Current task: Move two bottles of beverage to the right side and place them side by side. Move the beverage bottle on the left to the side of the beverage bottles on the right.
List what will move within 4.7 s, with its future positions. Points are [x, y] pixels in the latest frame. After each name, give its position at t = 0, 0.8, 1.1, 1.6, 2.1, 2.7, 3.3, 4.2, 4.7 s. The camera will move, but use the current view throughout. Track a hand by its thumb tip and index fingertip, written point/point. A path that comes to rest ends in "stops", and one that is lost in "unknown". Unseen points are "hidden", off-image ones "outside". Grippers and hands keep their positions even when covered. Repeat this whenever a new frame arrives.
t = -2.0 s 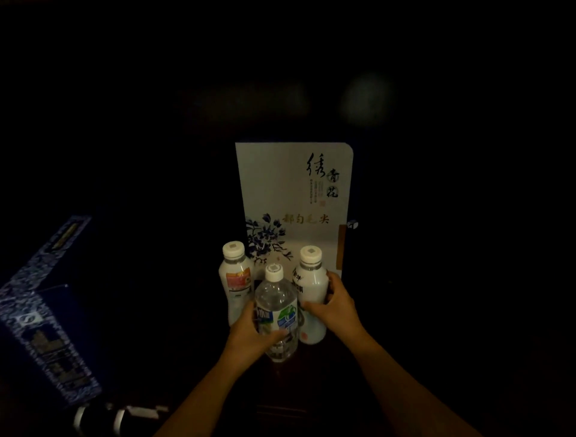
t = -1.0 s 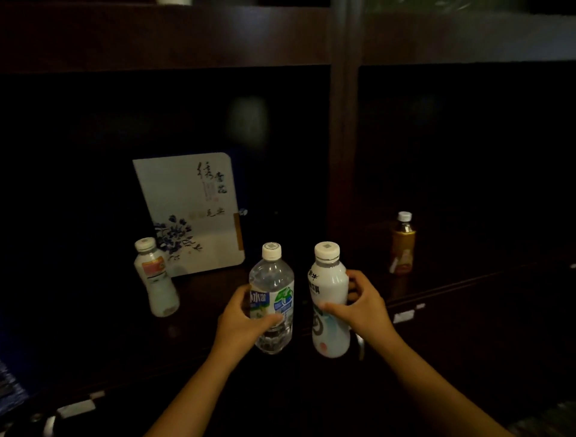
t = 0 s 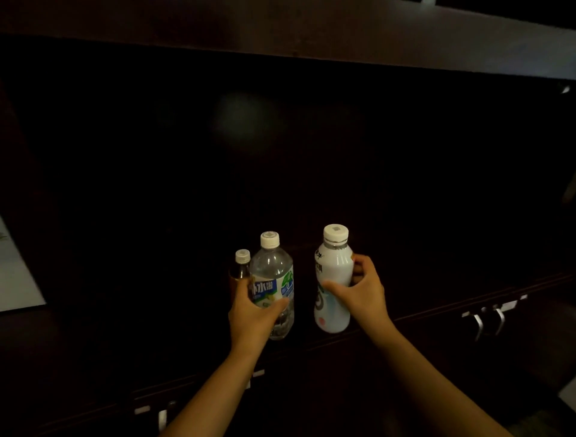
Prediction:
clear bottle with blue-green label: [272, 288] [293, 284] stops
white drink bottle: [334, 279] [334, 268] stops
left hand: [289, 299]/[264, 276] [308, 294]/[283, 278] [309, 290]/[285, 274] [293, 316]/[264, 289] [29, 406]/outside outside outside outside outside
right hand: [320, 283]/[344, 256] [326, 274]/[337, 250] [329, 277]/[338, 252] [334, 290]/[344, 271] [159, 351]/[179, 303] outside outside outside outside

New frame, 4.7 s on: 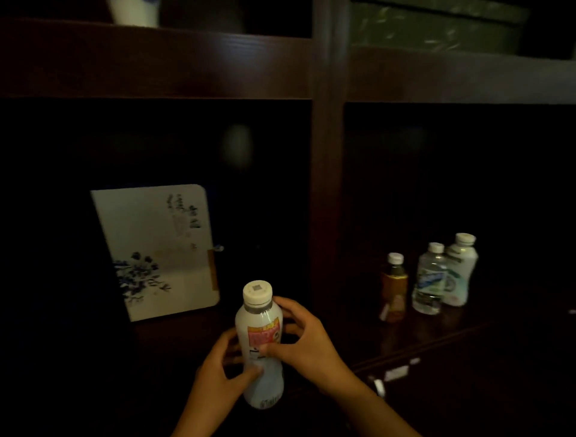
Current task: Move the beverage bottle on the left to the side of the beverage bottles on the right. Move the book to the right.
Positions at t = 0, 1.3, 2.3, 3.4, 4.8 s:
white drink bottle: [260, 346] [522, 266] [498, 265] hidden hidden
white and blue floral book-shaped box: [162, 250] [162, 250] [162, 250] [162, 250] [178, 255]
left hand: [264, 368]/[249, 328] [526, 276]/[504, 257] [508, 282]/[479, 265] [271, 400]/[237, 367] [135, 235]/[110, 220]
right hand: [259, 349]/[266, 300] [532, 264]/[535, 237] [507, 270]/[500, 246] [315, 358]/[308, 305] [207, 224]/[232, 204]

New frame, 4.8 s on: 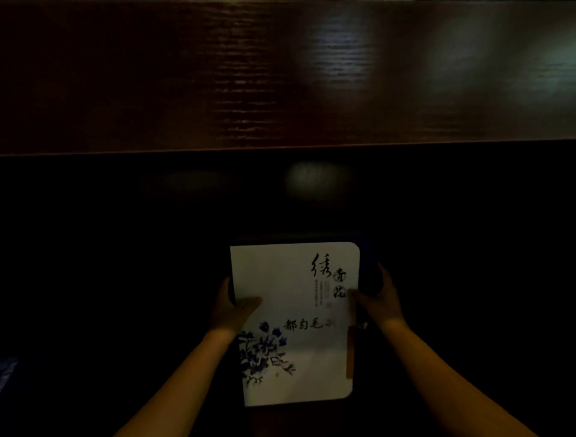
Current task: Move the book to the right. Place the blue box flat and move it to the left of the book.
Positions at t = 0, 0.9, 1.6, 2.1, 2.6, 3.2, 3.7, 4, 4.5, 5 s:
white and blue floral book-shaped box: [297, 321] [295, 339] [337, 397] [353, 422] [358, 423] [353, 421] stops
dark blue box with patterned trim: [7, 374] [7, 374] [7, 374] [7, 374] [7, 374] outside outside outside outside outside
left hand: [261, 298]/[232, 275] [248, 315]/[231, 293] [258, 363]/[238, 322] [263, 389]/[242, 341] [264, 407]/[245, 356] outside outside outside outside/[32, 389] outside/[39, 384]
right hand: [345, 290]/[373, 263] [360, 308]/[384, 283] [423, 353]/[438, 318] [445, 367]/[458, 327] [445, 374]/[467, 339] outside/[185, 402] outside outside outside outside/[109, 417]

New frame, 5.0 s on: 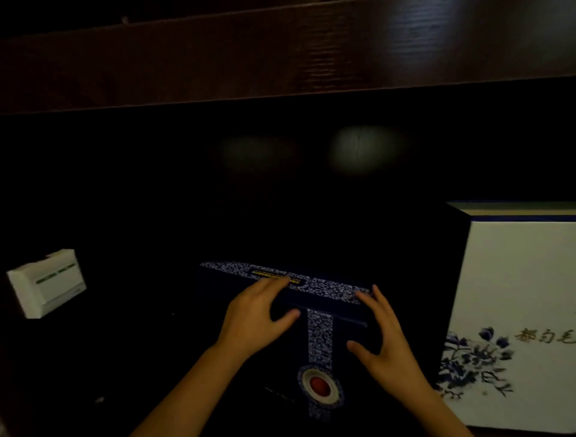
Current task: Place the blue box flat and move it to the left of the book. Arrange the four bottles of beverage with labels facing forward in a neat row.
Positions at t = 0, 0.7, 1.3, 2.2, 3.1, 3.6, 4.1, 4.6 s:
dark blue box with patterned trim: [284, 335] [279, 338] [278, 353] [280, 354] hidden hidden hidden hidden
left hand: [296, 310]/[286, 272] [204, 319]/[196, 277] [199, 331]/[191, 287] [216, 343]/[192, 295] unknown
right hand: [343, 340]/[354, 291] [364, 337]/[376, 295] [364, 334]/[380, 295] [396, 352]/[404, 306] unknown

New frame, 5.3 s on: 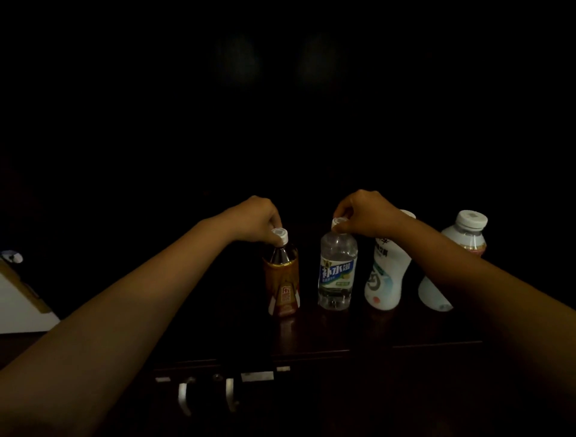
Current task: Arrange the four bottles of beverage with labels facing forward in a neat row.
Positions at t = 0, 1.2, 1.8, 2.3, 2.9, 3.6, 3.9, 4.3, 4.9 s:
clear bottle with blue-green label: [337, 267] [326, 273] [327, 273] [323, 276] stops
white drink bottle: [389, 267] [389, 267] [389, 267] [389, 267] [391, 264] [373, 260] [374, 260] [370, 263] [361, 266]
white drink bottle: [455, 260] [455, 260] [455, 260] [455, 260] [447, 264] [434, 261] [432, 262] [424, 263] [400, 264]
amber tea bottle: [282, 275] [290, 272] [290, 272] [293, 279] stops
left hand: [281, 240]/[280, 230] [290, 242]/[297, 230] [289, 245]/[293, 231] [329, 205]/[331, 179] [401, 225]/[415, 212] [388, 226]/[395, 205] [382, 225]/[393, 208] [380, 229]/[384, 213] [368, 231]/[378, 214]
right hand: [333, 226]/[334, 217] [325, 235]/[319, 221] [327, 239]/[324, 225] [458, 197]/[458, 188] [453, 226]/[458, 214] [435, 225]/[436, 197] [440, 230]/[432, 203] [435, 232]/[425, 214] [416, 233]/[401, 215]

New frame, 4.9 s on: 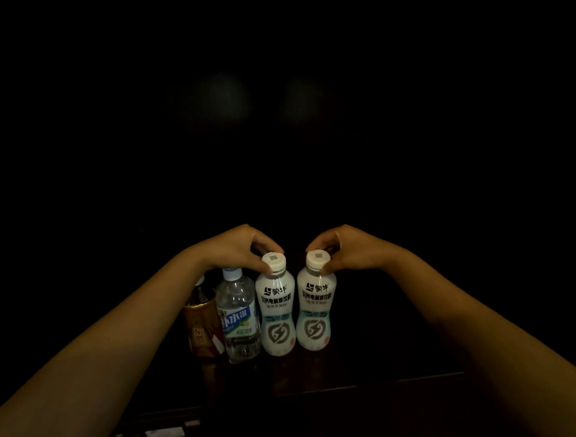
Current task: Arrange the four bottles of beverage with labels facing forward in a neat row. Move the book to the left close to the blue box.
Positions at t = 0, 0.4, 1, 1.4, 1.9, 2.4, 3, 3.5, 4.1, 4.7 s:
left hand: [272, 271]/[285, 253] [273, 271]/[285, 252] [273, 273]/[282, 253] [258, 250]/[254, 220] outside/[20, 300] outside outside outside outside outside
right hand: [319, 271]/[306, 253] [316, 272]/[303, 253] [312, 272]/[304, 254] [295, 253]/[289, 226] [85, 336]/[87, 266] outside outside outside outside outside

